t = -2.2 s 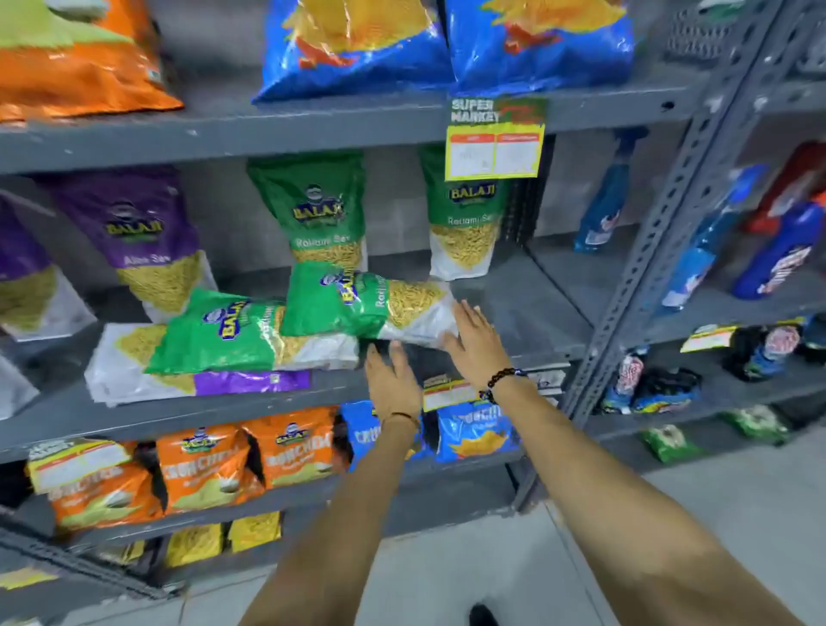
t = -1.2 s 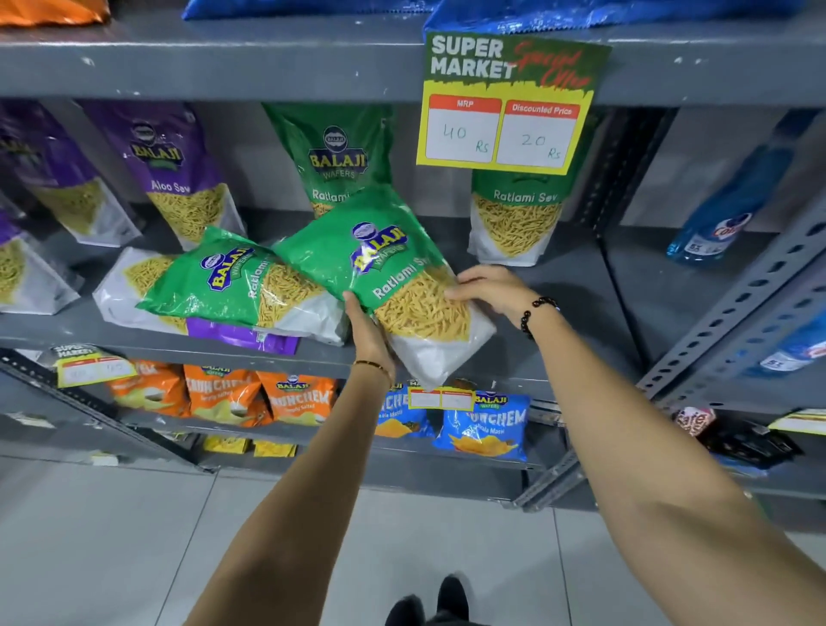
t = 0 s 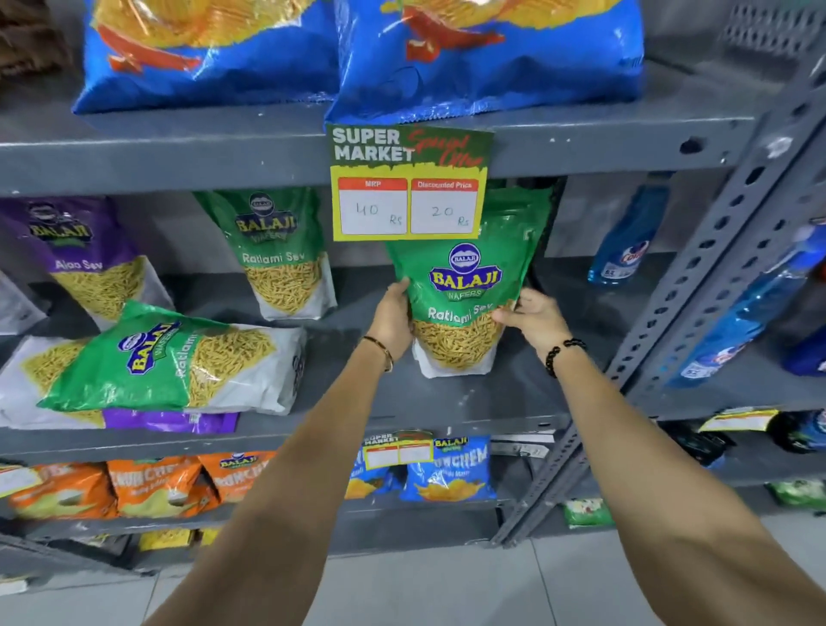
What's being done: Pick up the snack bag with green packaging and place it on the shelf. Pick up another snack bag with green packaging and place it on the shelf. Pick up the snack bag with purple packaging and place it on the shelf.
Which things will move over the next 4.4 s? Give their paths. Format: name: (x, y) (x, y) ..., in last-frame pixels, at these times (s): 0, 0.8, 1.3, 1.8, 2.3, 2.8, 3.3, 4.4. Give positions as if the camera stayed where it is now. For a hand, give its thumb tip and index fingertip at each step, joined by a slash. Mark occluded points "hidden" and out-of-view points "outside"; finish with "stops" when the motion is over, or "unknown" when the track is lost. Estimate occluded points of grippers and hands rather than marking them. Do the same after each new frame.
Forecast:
green Balaji Ratlami Sev bag: (462, 289) (483, 304) stops
green Balaji Ratlami Sev bag: (178, 364) (178, 364) (183, 362) (201, 338) (77, 377) (235, 317) (283, 307) (283, 304)
purple Balaji Aloo Sev bag: (97, 407) (97, 407) (97, 407) (97, 407) (97, 407) (97, 407) (97, 407) (52, 381)
left hand: (411, 283)/(430, 280) (241, 398)/(264, 415) (233, 363)/(249, 387) (223, 394)/(241, 393) (21, 496)/(102, 438) (211, 390)/(225, 362) (251, 360)/(254, 335) (49, 361)/(69, 367)
right hand: (495, 324)/(497, 304) (364, 377)/(367, 387) (246, 319)/(269, 320) (259, 381)/(291, 369) (183, 478)/(197, 405) (274, 394)/(286, 351) (319, 368)/(320, 339) (91, 392)/(121, 403)

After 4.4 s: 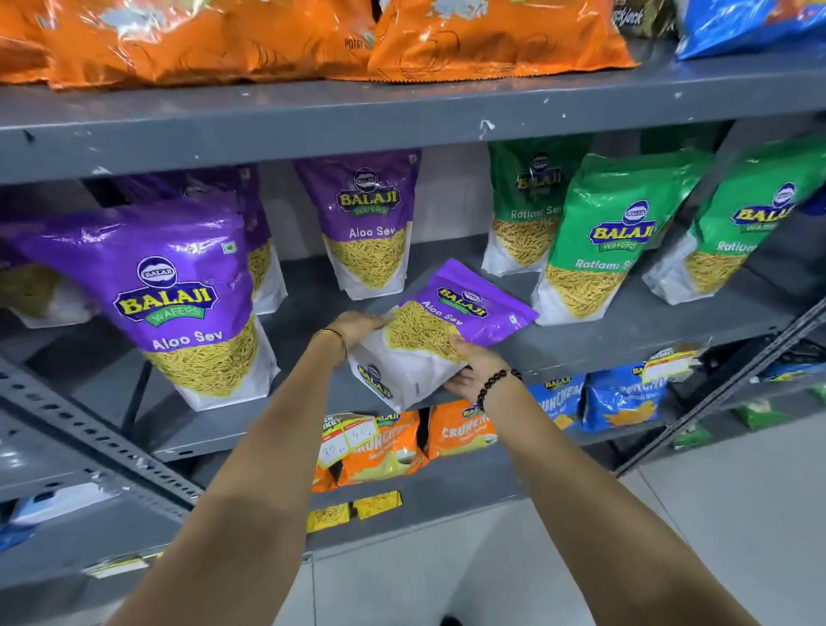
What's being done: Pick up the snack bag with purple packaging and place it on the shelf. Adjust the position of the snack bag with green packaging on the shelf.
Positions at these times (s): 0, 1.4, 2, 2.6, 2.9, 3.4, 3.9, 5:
purple Balaji Aloo Sev bag: (435, 327) (414, 269) (399, 281) (390, 282) (388, 281) (382, 285) stops
left hand: (394, 316)/(385, 326) (386, 346)/(377, 304) (389, 376)/(363, 354) (384, 362)/(357, 350) (382, 362)/(354, 349) (383, 383)/(358, 367) (520, 363)/(492, 341) (570, 324)/(534, 312)
right hand: (445, 337)/(443, 351) (442, 309)/(460, 285) (415, 369)/(417, 327) (409, 362)/(424, 333) (406, 360)/(423, 331) (443, 359)/(459, 334) (590, 340)/(616, 328) (591, 319)/(592, 302)

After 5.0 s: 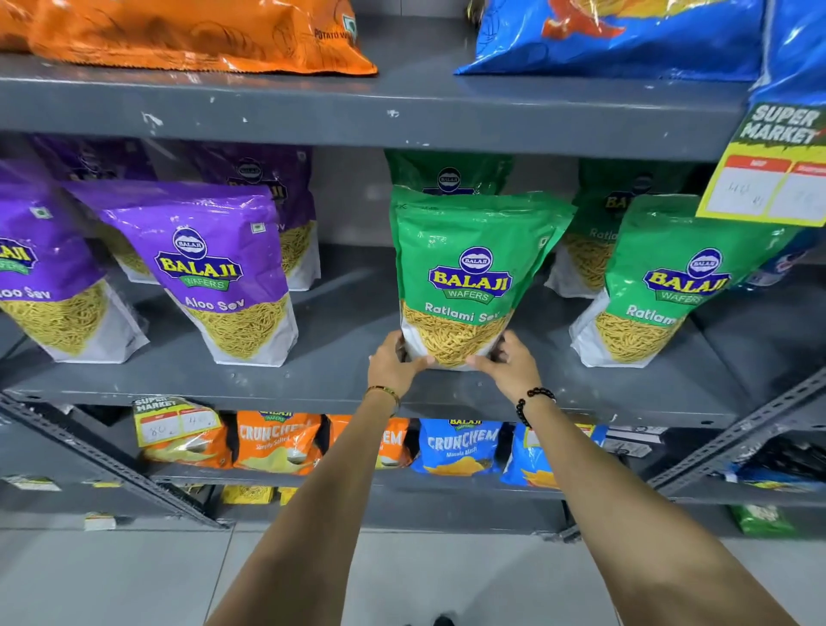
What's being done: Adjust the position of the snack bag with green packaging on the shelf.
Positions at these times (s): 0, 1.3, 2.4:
left hand: (437, 361)/(412, 340) (533, 395)/(504, 378) (616, 362)/(588, 341)
right hand: (465, 362)/(480, 343) (603, 389)/(644, 375) (645, 372)/(658, 347)

